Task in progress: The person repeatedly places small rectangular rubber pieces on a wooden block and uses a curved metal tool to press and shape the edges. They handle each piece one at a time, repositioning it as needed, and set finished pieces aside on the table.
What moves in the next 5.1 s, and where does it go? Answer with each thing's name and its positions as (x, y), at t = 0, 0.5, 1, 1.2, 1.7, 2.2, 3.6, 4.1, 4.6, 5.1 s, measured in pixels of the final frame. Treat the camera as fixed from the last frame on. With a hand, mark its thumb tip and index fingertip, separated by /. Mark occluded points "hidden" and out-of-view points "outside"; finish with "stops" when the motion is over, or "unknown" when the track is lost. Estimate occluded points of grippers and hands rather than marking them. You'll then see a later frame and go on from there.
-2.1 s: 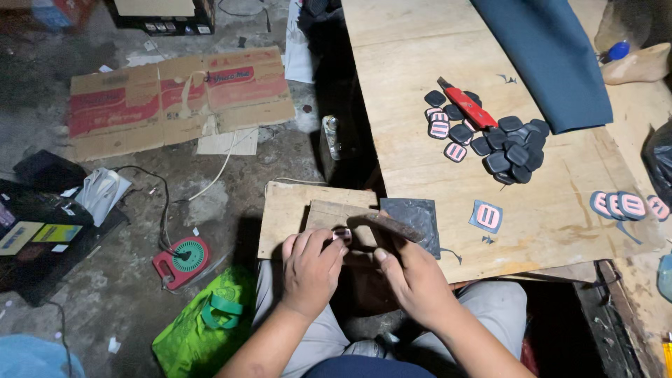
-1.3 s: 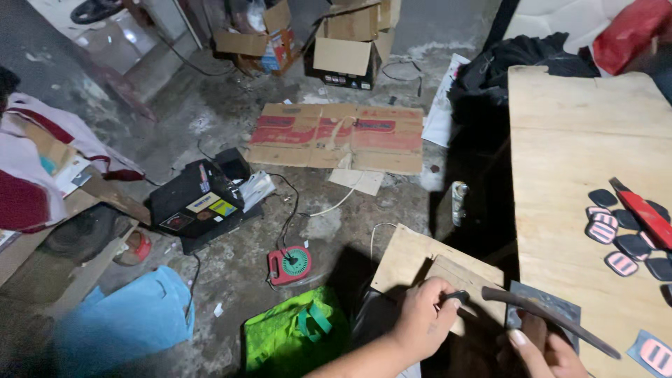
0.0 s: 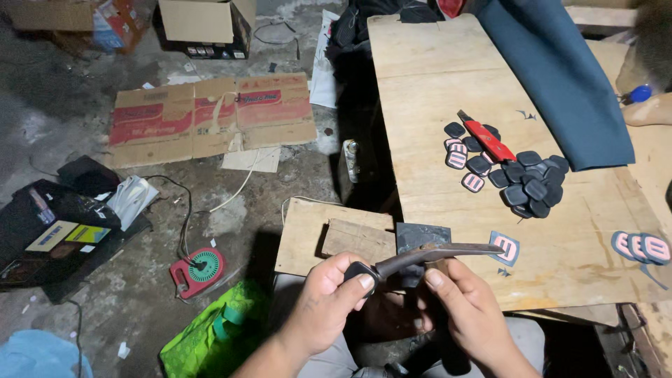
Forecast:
curved metal hammer with wooden handle: (433, 260) (431, 269) (417, 243) (395, 255) (393, 241) (405, 245) (422, 266) (441, 279) (443, 264) (453, 270)
black rubber piece with pink buckle face: (361, 276) (363, 261) (359, 250) (358, 248) (358, 249) (360, 249) (365, 243) (371, 268) (383, 285) (390, 278)
left hand: (369, 277)/(369, 283) (370, 262)/(376, 261) (356, 265)/(359, 250) (356, 267)/(357, 258) (350, 272)/(354, 261) (362, 268)/(360, 252) (362, 251)/(359, 248) (369, 270)/(374, 269) (382, 288)/(387, 295) (375, 280)/(381, 273)
right hand: (438, 275)/(427, 285) (428, 279)/(412, 280) (402, 266)/(403, 254) (385, 273)/(382, 259) (383, 261)/(383, 244) (397, 268)/(400, 247) (413, 277)/(407, 264) (445, 275)/(427, 274) (434, 277)/(429, 270) (401, 286)/(405, 261)

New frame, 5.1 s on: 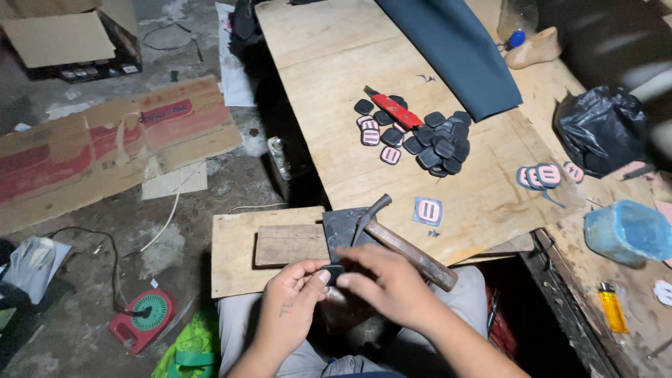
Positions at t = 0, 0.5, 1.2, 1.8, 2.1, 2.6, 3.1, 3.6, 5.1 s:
curved metal hammer with wooden handle: (397, 244) (397, 244) (397, 244) (397, 244) (380, 228) (401, 214) (355, 188) (361, 196) (309, 192)
black rubber piece with pink buckle face: (332, 275) (440, 153) stops
grey-edged rubber piece with pink buckle face: (548, 174) (548, 174) (490, 195) (435, 230) (325, 264) (263, 243) (267, 243) (265, 244) (269, 240)
grey-edged rubber piece with pink buckle face: (536, 176) (509, 187) (482, 198) (487, 203) stops
grey-edged rubber piece with pink buckle face: (524, 176) (498, 188) (470, 200) stops
dark grey square slab: (349, 233) (349, 233) (349, 233) (349, 233) (349, 233) (349, 233) (355, 238) (355, 242) (493, 75)
left hand: (326, 275)/(331, 266) (294, 256)/(293, 236) (299, 261)/(296, 239) (329, 270)/(325, 248) (330, 265)/(333, 257) (263, 241)/(266, 235) (266, 240)/(268, 235) (261, 241)/(263, 236) (273, 235)/(275, 228)
right hand: (349, 275)/(348, 249) (481, 144)/(502, 133) (478, 207)/(498, 186) (427, 235)/(427, 222) (383, 285)/(388, 240) (425, 232)/(447, 195) (365, 219)/(377, 202) (366, 226)/(374, 203) (301, 226)/(311, 214)

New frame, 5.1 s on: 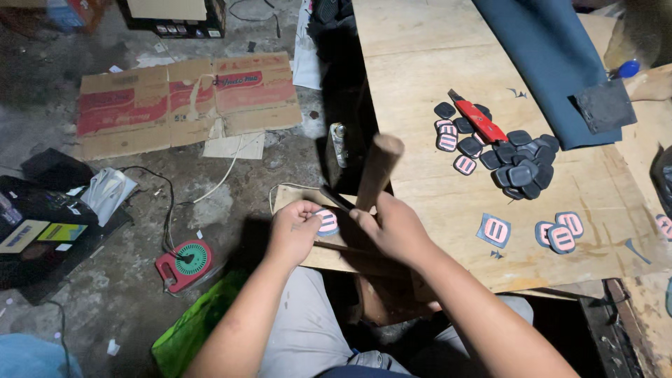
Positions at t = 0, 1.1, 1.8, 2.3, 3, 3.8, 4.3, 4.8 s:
curved metal hammer with wooden handle: (371, 184) (326, 174) (323, 187) (321, 183) (337, 187) (332, 190) (328, 188) (333, 180)
left hand: (322, 217)/(325, 211) (318, 215)/(318, 211) (314, 219)/(307, 218) (317, 222)/(317, 219) (317, 221)/(314, 218) (314, 222)/(306, 217) (317, 226)/(315, 222) (313, 222)/(313, 218)
right hand: (354, 215)/(365, 206) (338, 212)/(345, 192) (346, 220)/(350, 202) (345, 220)/(352, 203) (347, 226)/(354, 209) (346, 227)/(351, 210) (349, 225)/(355, 208) (343, 221)/(352, 208)

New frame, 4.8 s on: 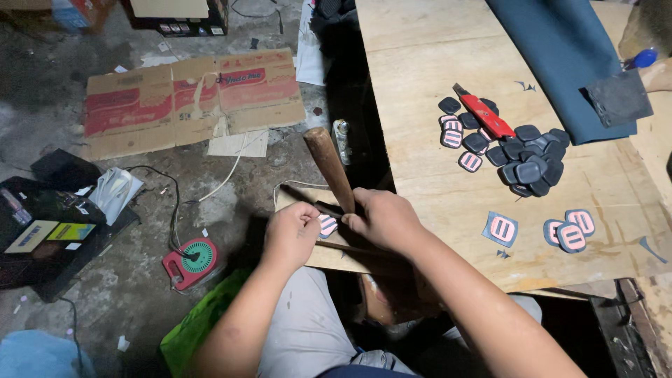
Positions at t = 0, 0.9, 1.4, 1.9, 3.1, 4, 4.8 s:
curved metal hammer with wooden handle: (336, 178) (339, 185) (335, 187) (327, 189) (340, 185) stops

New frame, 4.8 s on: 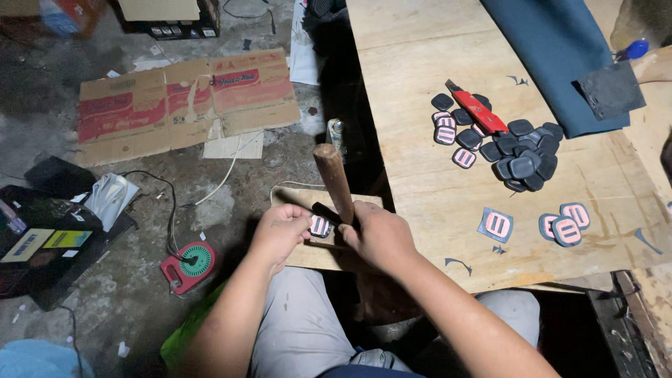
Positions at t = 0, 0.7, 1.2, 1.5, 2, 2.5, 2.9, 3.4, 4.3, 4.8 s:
curved metal hammer with wooden handle: (338, 189) (327, 203) (331, 196) (336, 176) (336, 177) (316, 179) (329, 190) (419, 256) (379, 229) (391, 224)
grey-edged rubber piece with pink buckle face: (319, 226) (322, 228) (325, 227) (325, 223) (323, 224) (322, 225) (325, 227) (338, 232) (350, 238) (354, 237)
left hand: (310, 219)/(312, 219) (313, 220)/(312, 213) (312, 217)/(307, 220) (316, 217)/(312, 217) (318, 226)/(314, 218) (319, 226)/(315, 222) (319, 226)/(312, 223) (340, 246)/(333, 233) (354, 255)/(352, 245) (357, 255)/(356, 244)
right hand: (342, 229)/(351, 215) (348, 233)/(357, 222) (346, 232)/(357, 220) (346, 224)/(354, 211) (347, 224)/(354, 209) (341, 220)/(347, 204) (358, 223)/(364, 206) (416, 258)/(408, 217) (370, 242)/(363, 224) (389, 244)/(391, 213)

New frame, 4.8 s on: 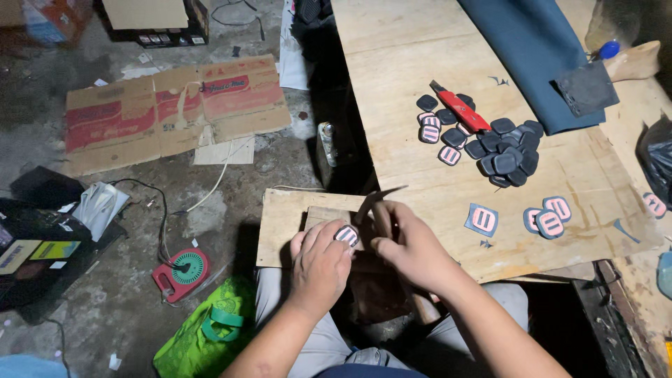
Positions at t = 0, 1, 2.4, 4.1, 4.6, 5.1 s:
curved metal hammer with wooden handle: (382, 223) (394, 246) (405, 249) (442, 258) stops
left hand: (350, 254)/(348, 243) (359, 252)/(350, 230) (361, 255)/(356, 239) outside unknown
right hand: (380, 242)/(381, 212) (392, 273)/(392, 241) (401, 272)/(409, 240) (506, 185)/(522, 169) (525, 216)/(540, 217) (528, 227)/(549, 225)

